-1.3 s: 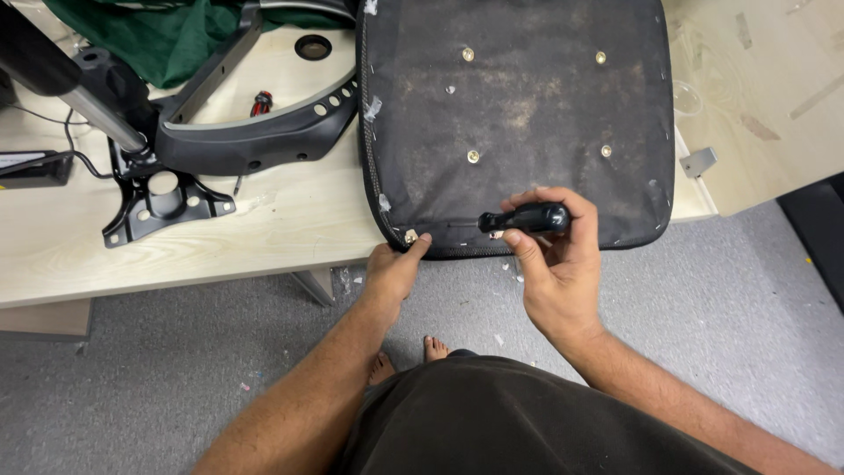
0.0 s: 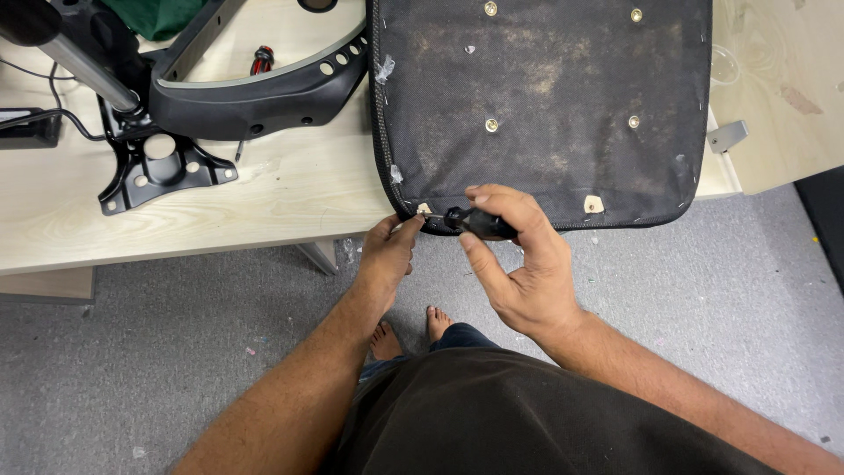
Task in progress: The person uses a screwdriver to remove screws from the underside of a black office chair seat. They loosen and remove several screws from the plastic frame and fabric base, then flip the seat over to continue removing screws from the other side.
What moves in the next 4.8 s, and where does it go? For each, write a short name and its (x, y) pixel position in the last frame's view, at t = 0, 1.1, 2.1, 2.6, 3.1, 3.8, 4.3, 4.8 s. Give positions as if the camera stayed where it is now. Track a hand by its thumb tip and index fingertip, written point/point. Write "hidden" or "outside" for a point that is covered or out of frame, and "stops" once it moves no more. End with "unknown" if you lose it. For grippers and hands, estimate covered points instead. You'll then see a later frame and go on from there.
black-handled screwdriver: (475, 222) (463, 229) (473, 214) (509, 193) (564, 140) stops
left hand: (419, 219)/(418, 221) (419, 217)/(400, 215) (422, 228)/(417, 215) (426, 226)/(418, 217) (428, 225)/(417, 224) (423, 220)/(410, 221) (422, 217)/(407, 229) (421, 217)/(399, 226)
right hand: (462, 241)/(479, 204) (457, 249)/(466, 216) (470, 237)/(470, 194) (482, 202)/(520, 139) (542, 146)/(564, 98) (546, 143)/(559, 104) stops

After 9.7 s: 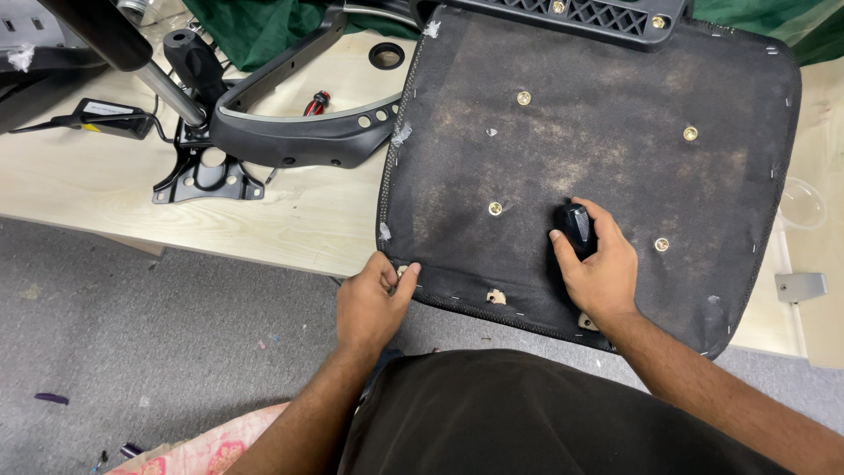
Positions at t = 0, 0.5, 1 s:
left hand: (413, 273)/(389, 282) (415, 269)/(396, 274) (415, 275)/(400, 269)

